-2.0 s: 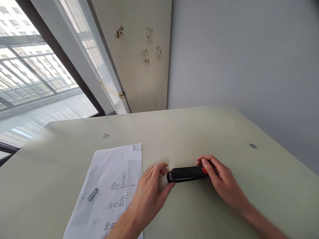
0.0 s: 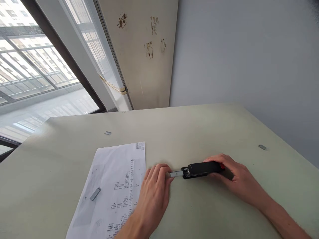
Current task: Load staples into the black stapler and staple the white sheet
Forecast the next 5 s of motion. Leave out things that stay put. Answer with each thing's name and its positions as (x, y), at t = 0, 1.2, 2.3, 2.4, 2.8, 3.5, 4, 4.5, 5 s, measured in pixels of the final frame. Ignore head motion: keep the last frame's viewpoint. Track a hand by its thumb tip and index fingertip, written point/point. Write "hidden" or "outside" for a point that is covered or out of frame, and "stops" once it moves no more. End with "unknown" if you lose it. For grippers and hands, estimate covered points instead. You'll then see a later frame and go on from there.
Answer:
black stapler with red button: (203, 170) (204, 170) (205, 167) (204, 167) (205, 168) (209, 172) (207, 180) (206, 188) (205, 193)
strip of silver staples: (95, 194) (101, 193) (180, 173) (181, 173) (181, 173) (182, 178) (186, 186) hidden hidden
left hand: (169, 176)/(173, 175) (94, 201)/(95, 197) (174, 177)/(179, 173) (175, 177)/(179, 173) (175, 176)/(179, 172) (174, 179)/(174, 181) (180, 187)/(178, 191) (188, 199)/(184, 199) (189, 199)/(182, 198)
right hand: (210, 170)/(206, 165) (207, 173)/(205, 166) (206, 170)/(205, 165) (206, 170)/(205, 165) (207, 171)/(205, 165) (208, 174)/(206, 168) (209, 183)/(208, 177) (207, 194)/(206, 186) (207, 199)/(205, 190)

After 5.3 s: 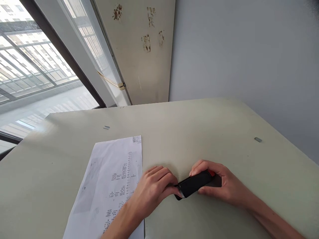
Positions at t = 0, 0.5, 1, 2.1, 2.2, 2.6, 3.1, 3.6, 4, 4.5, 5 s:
black stapler with red button: (197, 184) (196, 173) (197, 170) (200, 170) (200, 170) (201, 166) (200, 170) (204, 168) (205, 168) (203, 172) (202, 172)
white printed sheet: (109, 187) (109, 187) (116, 193) (159, 217) stops
left hand: (182, 188)/(175, 188) (160, 171)/(156, 159) (129, 153)/(122, 147) (163, 174)/(157, 167) (162, 175)/(157, 168) stops
right hand: (197, 188)/(196, 180) (196, 177)/(196, 170) (197, 174)/(196, 168) (197, 174)/(197, 167) (197, 173)/(196, 167) (198, 168)/(199, 161) (197, 174)/(198, 167) (200, 170)/(202, 164) (203, 172)/(204, 164) (201, 177)/(202, 169) (200, 178)/(201, 170)

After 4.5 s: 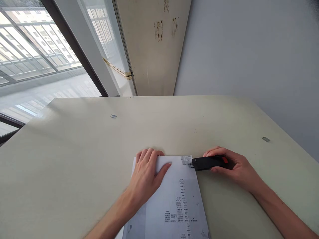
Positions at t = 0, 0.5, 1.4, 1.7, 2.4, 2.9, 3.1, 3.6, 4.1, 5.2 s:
black stapler with red button: (211, 163) (209, 163) (208, 159) (208, 159) (208, 161) (210, 164) (211, 165) (207, 166) (199, 168) (196, 168)
right hand: (208, 167)/(209, 160) (207, 169)/(207, 162) (205, 162)/(206, 156) (205, 162)/(206, 155) (206, 166)/(206, 158) (210, 169)/(210, 161) (211, 170)/(210, 162) (199, 151)/(188, 141) (187, 147)/(182, 143) (185, 148)/(184, 144)

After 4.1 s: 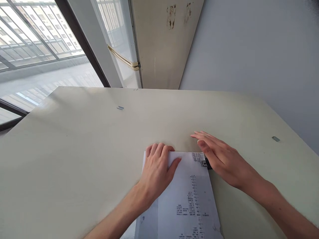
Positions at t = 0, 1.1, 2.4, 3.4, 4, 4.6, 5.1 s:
black stapler with red button: (209, 164) (205, 164) (237, 159) (209, 164) (218, 164) (212, 159) (214, 159)
white printed sheet: (177, 199) (178, 200) (178, 199) (172, 197) (172, 197) (165, 192) (171, 201)
left hand: (178, 158)/(174, 154) (179, 158)/(176, 155) (178, 157)/(175, 154) (170, 154)/(167, 152) (169, 154)/(166, 152) (159, 145)/(156, 151) (150, 144)/(149, 154)
right hand: (198, 142)/(190, 138) (195, 143)/(191, 139) (190, 144)/(187, 135) (206, 143)/(193, 143) (217, 169)/(210, 158) (212, 164)/(207, 154) (201, 182)/(202, 187)

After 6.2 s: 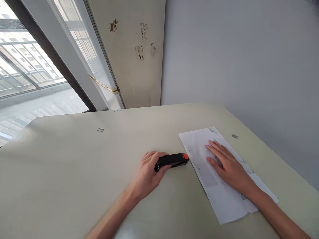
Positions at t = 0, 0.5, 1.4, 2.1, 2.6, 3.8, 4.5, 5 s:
black stapler with red button: (171, 161) (161, 161) (160, 161) (160, 161) (160, 165) (166, 154) (163, 157) (159, 157)
white printed sheet: (223, 170) (214, 153) stops
strip of silver staples: hidden hidden hidden (142, 169) (138, 173) hidden hidden (142, 176)
left hand: (168, 164)/(169, 158) (153, 169)/(150, 163) (150, 168)/(149, 167) (150, 174)/(148, 161) (124, 149)/(143, 150) (134, 157)/(138, 155) (145, 162)/(148, 154) (136, 163)/(141, 159)
right hand: (209, 158)/(206, 145) (194, 145)/(188, 140) (174, 152)/(168, 155) (169, 160)/(167, 156) (164, 166)/(166, 166) (173, 156)/(175, 150) (171, 162)/(170, 155) (169, 166)/(167, 154)

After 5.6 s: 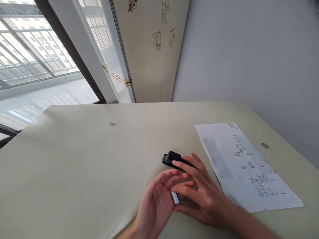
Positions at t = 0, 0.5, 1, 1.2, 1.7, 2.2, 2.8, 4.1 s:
black stapler with red button: (178, 160) (178, 160) (182, 162) (174, 158) (131, 133) (106, 128) (104, 127) (104, 127)
strip of silver staples: (175, 198) (210, 145) stops
left hand: (164, 173)/(181, 173) (167, 175)/(177, 177) (178, 191)/(183, 190) (173, 177)/(179, 167) (138, 138)/(132, 127) (123, 136)/(114, 123) (141, 155)/(142, 151) (141, 154)/(141, 151)
right hand: (176, 206)/(175, 194) (208, 146)/(211, 144) (190, 164)/(191, 164) (184, 171)/(180, 158) (186, 174)/(178, 160) (185, 175)/(177, 163) (185, 173)/(178, 169) (184, 172)/(177, 170)

